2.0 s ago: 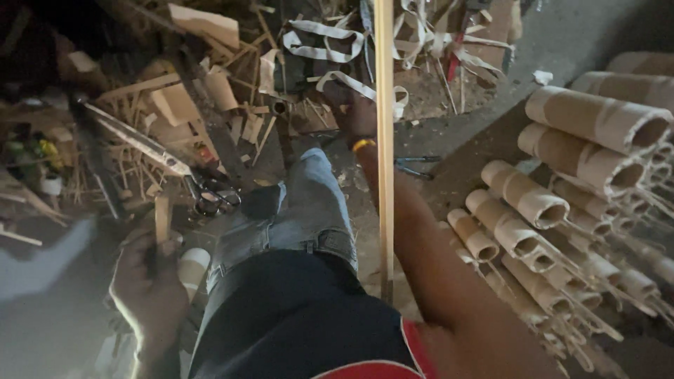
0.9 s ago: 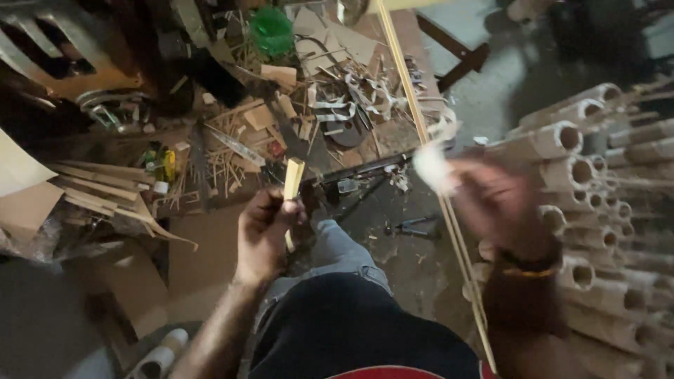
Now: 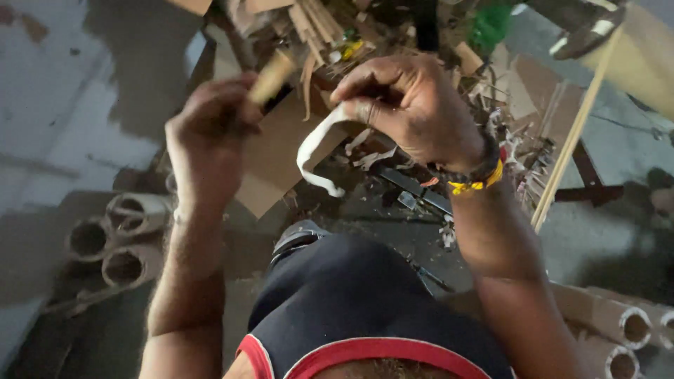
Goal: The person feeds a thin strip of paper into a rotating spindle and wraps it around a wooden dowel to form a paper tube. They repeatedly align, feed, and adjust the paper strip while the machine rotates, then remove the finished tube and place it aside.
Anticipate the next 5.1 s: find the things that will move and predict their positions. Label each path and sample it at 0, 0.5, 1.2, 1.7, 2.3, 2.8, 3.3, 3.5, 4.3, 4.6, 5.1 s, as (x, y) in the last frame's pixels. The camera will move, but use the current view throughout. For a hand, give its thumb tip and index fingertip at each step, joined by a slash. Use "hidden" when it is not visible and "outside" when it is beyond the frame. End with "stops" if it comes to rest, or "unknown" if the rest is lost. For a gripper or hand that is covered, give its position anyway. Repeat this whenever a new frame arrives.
white cloth tape: (311, 145) (329, 151) (415, 189) (388, 182) (423, 165) (418, 173) (425, 173) (426, 171) (434, 165) stops
short tan paper strip bundle: (269, 82) (378, 148) (436, 196) (455, 198) (447, 231) (454, 238) (460, 245) (463, 247) hidden hidden hidden
left hand: (252, 124)/(252, 105) (369, 175)/(367, 169) (415, 167)/(416, 150) (388, 171)/(385, 173) (413, 168)/(417, 160) (424, 182)/(416, 162) (414, 178)/(407, 173) (420, 178)/(413, 168) (424, 188)/(419, 160) (427, 182)/(425, 179) (435, 180)/(427, 172)
right hand: (354, 113)/(348, 102) (375, 147)/(363, 132) (454, 161)/(439, 174) (458, 157)/(437, 149) (434, 183)/(424, 186) (433, 177)/(412, 185) (444, 180)/(424, 174) (440, 182)/(415, 181) (447, 172)/(430, 153) (448, 169)/(426, 157) (457, 165)/(442, 140)

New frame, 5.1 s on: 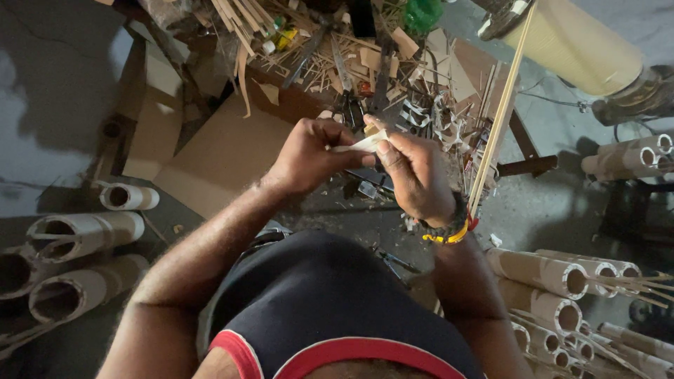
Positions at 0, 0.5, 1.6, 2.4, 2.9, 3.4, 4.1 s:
white cloth tape: (366, 143) (376, 140) (453, 114) (387, 117) (261, 111) (196, 115) (319, 141)
short tan paper strip bundle: hidden hidden (526, 154) (543, 162) (474, 163) (399, 164) hidden
left hand: (369, 162)/(361, 155) (371, 160)/(364, 157) (317, 181)/(313, 174) (212, 174)/(216, 176) outside outside (315, 147)/(311, 134)
right hand: (384, 143)/(369, 119) (390, 138)/(376, 111) (585, 64)/(557, 57) (573, 112)/(564, 119) (490, 84)/(490, 98) (398, 106)/(380, 111) (372, 146)/(349, 133)

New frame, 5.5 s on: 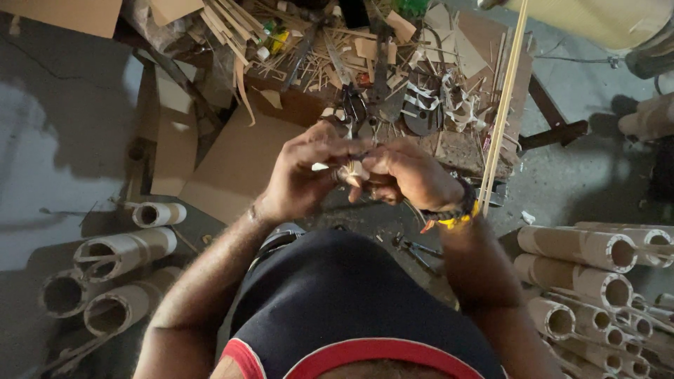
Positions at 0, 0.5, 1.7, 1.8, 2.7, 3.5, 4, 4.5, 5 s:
white cloth tape: (354, 171) (349, 168) (368, 183) (369, 177) (383, 191) (413, 177) (395, 159) (434, 120) (458, 147)
short tan paper strip bundle: (411, 208) (348, 162) (383, 209) (387, 206) hidden hidden (415, 216) (399, 214) (382, 232)
left hand: (353, 172)/(363, 146) (355, 167)/(358, 156) (356, 180)/(361, 168) (357, 178)/(363, 167) (355, 187)/(380, 174) (409, 181)/(412, 169) (400, 108)/(394, 100) (428, 121)/(421, 120) (449, 144)/(442, 147)
right hand: (374, 157)/(359, 182) (371, 169)/(357, 168) (378, 169)/(356, 194) (391, 166)/(360, 186) (398, 182)/(379, 204) (423, 188)/(412, 175) (429, 127)/(417, 137) (437, 133)/(426, 137) (474, 155)/(467, 132)

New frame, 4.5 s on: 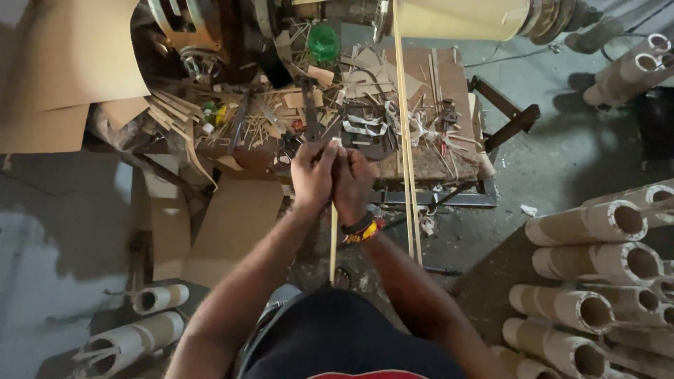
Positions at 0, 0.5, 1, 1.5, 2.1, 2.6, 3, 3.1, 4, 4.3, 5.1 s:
white cloth tape: (337, 142) (345, 157) (340, 201) (342, 179) (354, 94) (386, 80) (394, 86) (406, 78) (357, 44) (335, 29) (384, 62)
short tan paper strip bundle: (334, 232) (301, 248) (343, 166) (253, 218) (250, 99) (295, 81) (345, 105) (362, 114) (402, 134) (402, 127) (399, 121)
left hand: (330, 144)/(328, 145) (340, 157)/(341, 161) (335, 172)/(337, 162) (340, 152)/(341, 136) (348, 87)/(347, 85) (381, 79)/(380, 77) (380, 71)/(380, 74) (380, 64)/(383, 65) (404, 56)/(399, 53) (404, 55)/(402, 54) (398, 65)/(386, 63)
right hand: (342, 151)/(337, 158) (349, 159)/(342, 142) (350, 161)/(352, 166) (357, 145)/(351, 154) (362, 98)/(364, 93) (392, 91)/(389, 84) (405, 102)/(407, 102) (423, 94)/(421, 98) outside outside (400, 52)/(409, 47)

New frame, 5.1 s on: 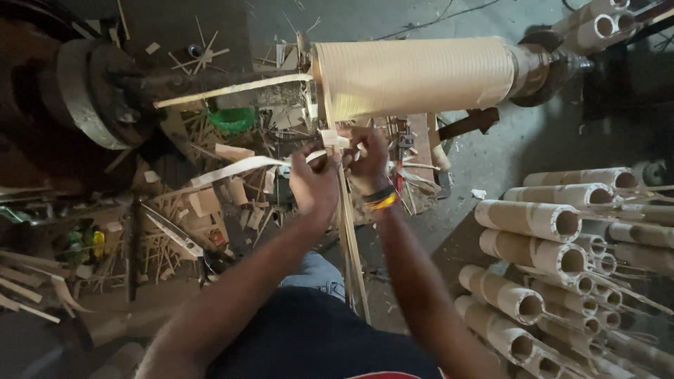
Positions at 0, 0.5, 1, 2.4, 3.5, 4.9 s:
white cloth tape: (316, 154) (359, 137) (360, 127) (312, 137) (332, 121) (325, 90)
short tan paper strip bundle: (345, 242) (343, 235) (343, 233) (342, 239) (340, 236) (328, 202)
left hand: (336, 155)/(320, 148) (335, 150)/(334, 144) (335, 144)/(338, 144) (339, 156)/(347, 159) (334, 154)/(344, 155) (325, 118)/(335, 125)
right hand: (338, 142)/(349, 136) (384, 133)/(382, 126) (381, 122)/(388, 118) (323, 135)/(326, 118) (335, 118)/(337, 127) (321, 80)/(330, 91)

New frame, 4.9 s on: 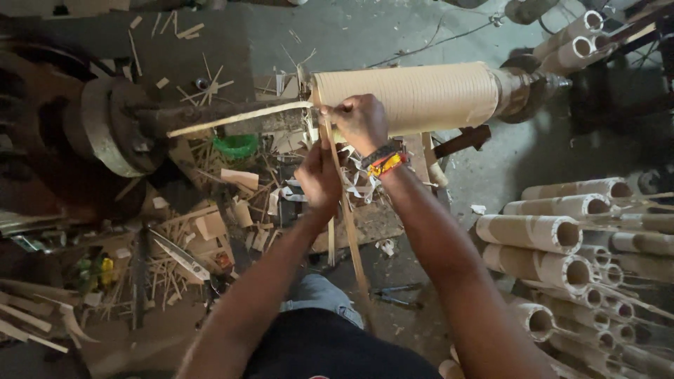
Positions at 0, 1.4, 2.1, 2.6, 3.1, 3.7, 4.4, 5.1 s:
white cloth tape: (325, 116) (318, 124) (321, 117) (326, 125) (335, 128) (337, 129) (342, 132) (355, 134)
short tan paper strip bundle: (332, 221) hidden (343, 248) (339, 227) (337, 223) (338, 227) (343, 223) (341, 221)
left hand: (327, 141)/(336, 147) (316, 143)/(328, 154) (323, 142)/(332, 149) (320, 146)/(331, 150) (318, 157)/(330, 162) (322, 162)/(320, 172) (328, 156)/(330, 168) (333, 158)/(330, 167)
right hand: (321, 107)/(330, 116) (316, 111)/(322, 126) (322, 111)/(336, 125) (336, 127)/(369, 120) (350, 129)/(370, 130) (351, 128)/(379, 131) (361, 131)/(376, 134) (380, 131)/(407, 135)

